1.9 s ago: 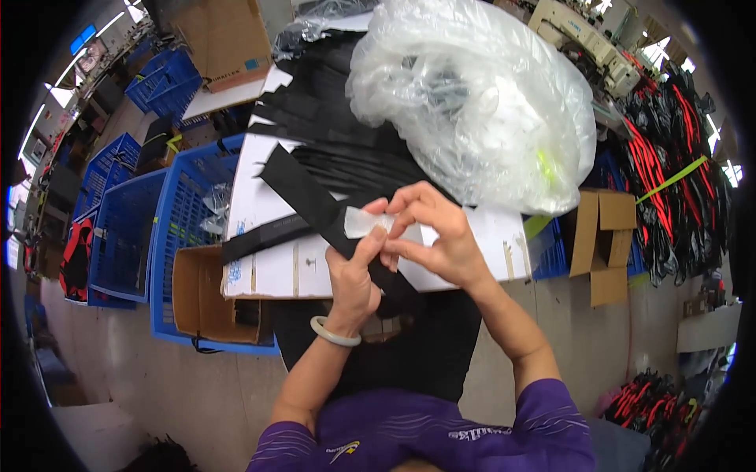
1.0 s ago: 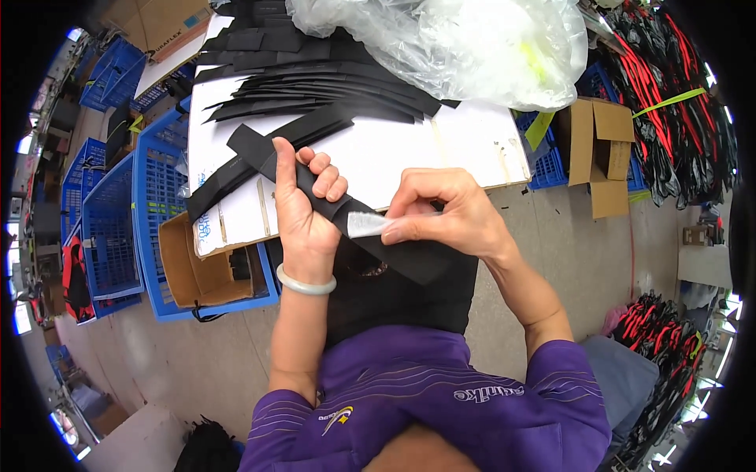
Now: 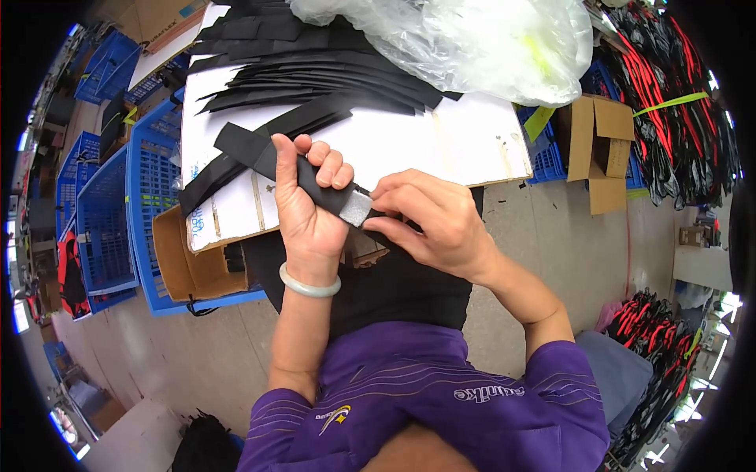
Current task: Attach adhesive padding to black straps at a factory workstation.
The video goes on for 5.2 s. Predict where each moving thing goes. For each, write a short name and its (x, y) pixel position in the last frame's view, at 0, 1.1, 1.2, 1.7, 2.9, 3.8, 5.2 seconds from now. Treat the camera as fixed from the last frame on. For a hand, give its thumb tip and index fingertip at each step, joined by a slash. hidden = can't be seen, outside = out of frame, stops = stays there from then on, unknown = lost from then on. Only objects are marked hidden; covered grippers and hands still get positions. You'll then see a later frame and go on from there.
black fabric strap: (317, 185) (343, 181) (347, 188) (355, 178) (417, 163) (408, 167) (397, 170)
left hand: (270, 141)/(299, 146) (316, 155)/(347, 119) (320, 150)/(350, 129) (334, 139)/(365, 137) (414, 200)/(438, 165) (416, 198)/(434, 161) (437, 199)/(443, 164)
right hand: (374, 220)/(385, 208) (403, 199)/(397, 184) (394, 207)/(395, 188) (397, 194)/(403, 194) (453, 187)/(453, 168) (456, 183)/(455, 167) (328, 183)/(335, 172)

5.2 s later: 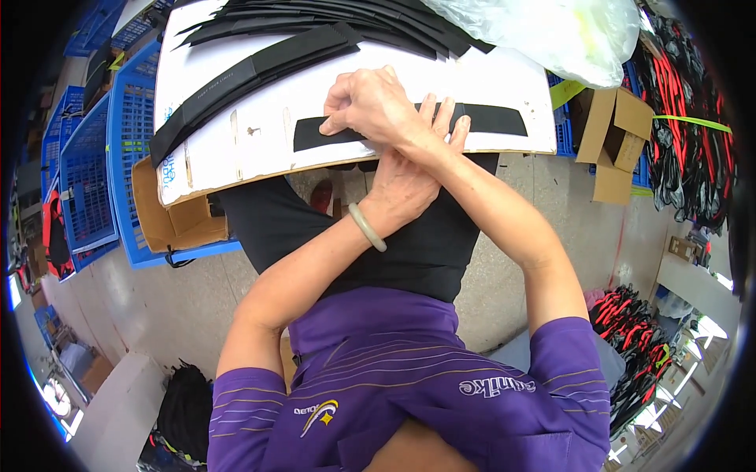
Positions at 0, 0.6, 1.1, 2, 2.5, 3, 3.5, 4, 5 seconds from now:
black fabric strap: (411, 120) (423, 125) (269, 63) (262, 70) stops
black fabric strap: hidden hidden hidden (367, 60) (403, 58) (401, 66) (385, 80) (364, 83) (374, 80)
white padding piece: hidden hidden hidden hidden hidden hidden hidden outside (456, 88)
left hand: (452, 160)/(465, 123) (443, 153)/(460, 128) (266, 83)/(273, 58) (330, 23)/(328, 20) outside/(396, 6) outside/(394, 30) (373, 16)/(383, 63) (374, 33)/(375, 56) (431, 67)/(415, 69)
right hand: (327, 127)/(337, 115) (410, 76)/(412, 78) outside (400, 81)/(408, 89) (413, 98)/(444, 66) (413, 107)/(431, 92) outside outside (472, 69)/(465, 55)

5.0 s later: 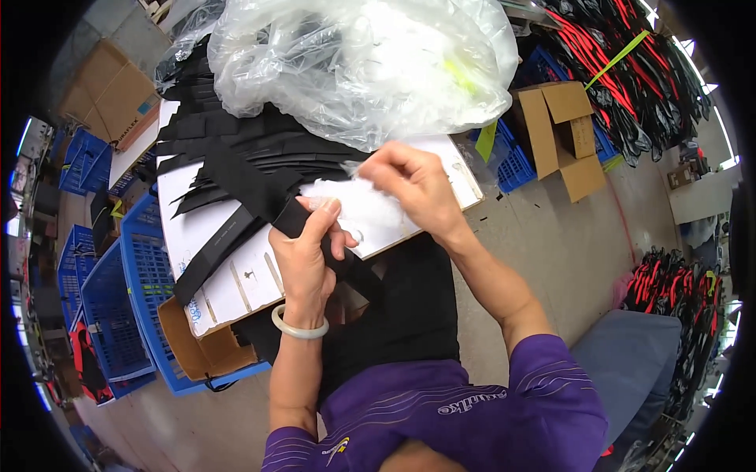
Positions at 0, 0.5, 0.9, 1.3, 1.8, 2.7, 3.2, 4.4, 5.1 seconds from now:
black fabric strap: (301, 227) (373, 228) (377, 231) (380, 231) (361, 230) (332, 228) (325, 228) (294, 247) (288, 249)
white padding piece: (357, 206) (426, 216) (430, 225) (430, 211) (418, 208) (399, 220) (369, 223) (350, 261) (339, 265)
left hand: (331, 202)/(324, 207) (409, 213)/(397, 218) (406, 213)/(396, 219) (406, 205)/(398, 217) (392, 205)/(384, 217) (378, 219)/(373, 215) (369, 218)/(368, 206) (237, 210)/(275, 223) (228, 214)/(269, 228)
right hand: (361, 187)/(356, 176) (435, 192)/(429, 197) (490, 194)/(485, 206) (434, 249)/(426, 223) (428, 251)/(421, 221) (406, 213)/(400, 207) (383, 233)/(381, 223) (354, 273)/(374, 260) (353, 276)/(359, 266)

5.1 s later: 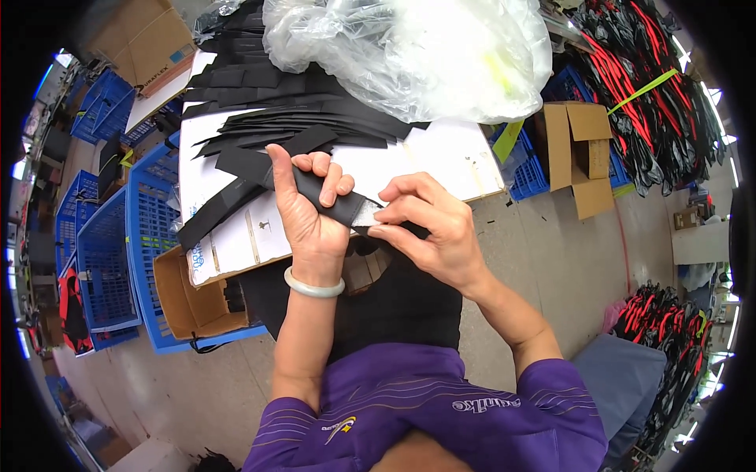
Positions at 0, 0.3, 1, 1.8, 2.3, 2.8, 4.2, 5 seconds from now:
black fabric strap: (319, 192) (320, 194) (317, 193) (364, 223) (343, 198) (341, 186) (395, 194) (394, 197)
white padding piece: (367, 216) (363, 217) (358, 221) (353, 226) hidden hidden hidden hidden
left hand: (262, 151)/(302, 170) (263, 149)/(303, 170) (259, 148)/(296, 167) (423, 232)/(396, 229) (300, 156)/(359, 156) (323, 165)/(345, 159) (398, 233)/(408, 189) (398, 233)/(413, 191)
right hand: (379, 230)/(388, 219) (369, 228)/(370, 217) (361, 240)/(361, 216) (389, 264)/(395, 249) (375, 220)/(373, 209) (387, 210)/(385, 204) (446, 214)/(447, 186) (446, 211)/(449, 188)

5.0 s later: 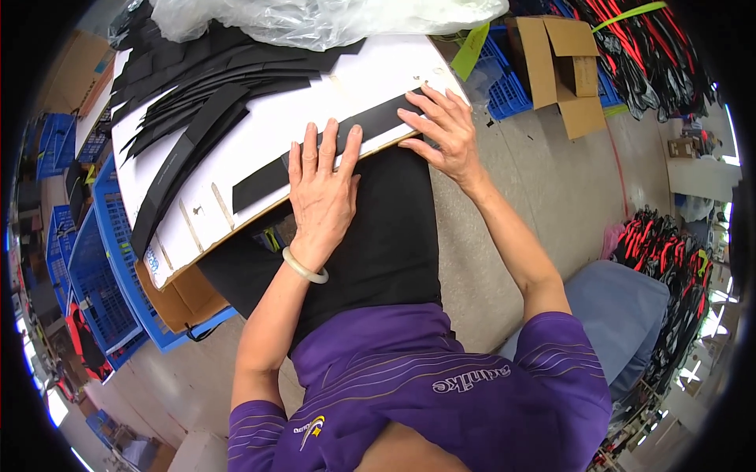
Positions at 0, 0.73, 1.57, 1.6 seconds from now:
left hand: (350, 180)/(355, 129) (357, 167)/(358, 130) (373, 163)/(366, 125) (374, 163)/(368, 126)
right hand: (404, 145)/(402, 117) (409, 141)/(406, 115) (263, 182)/(255, 160) (260, 185)/(254, 164)

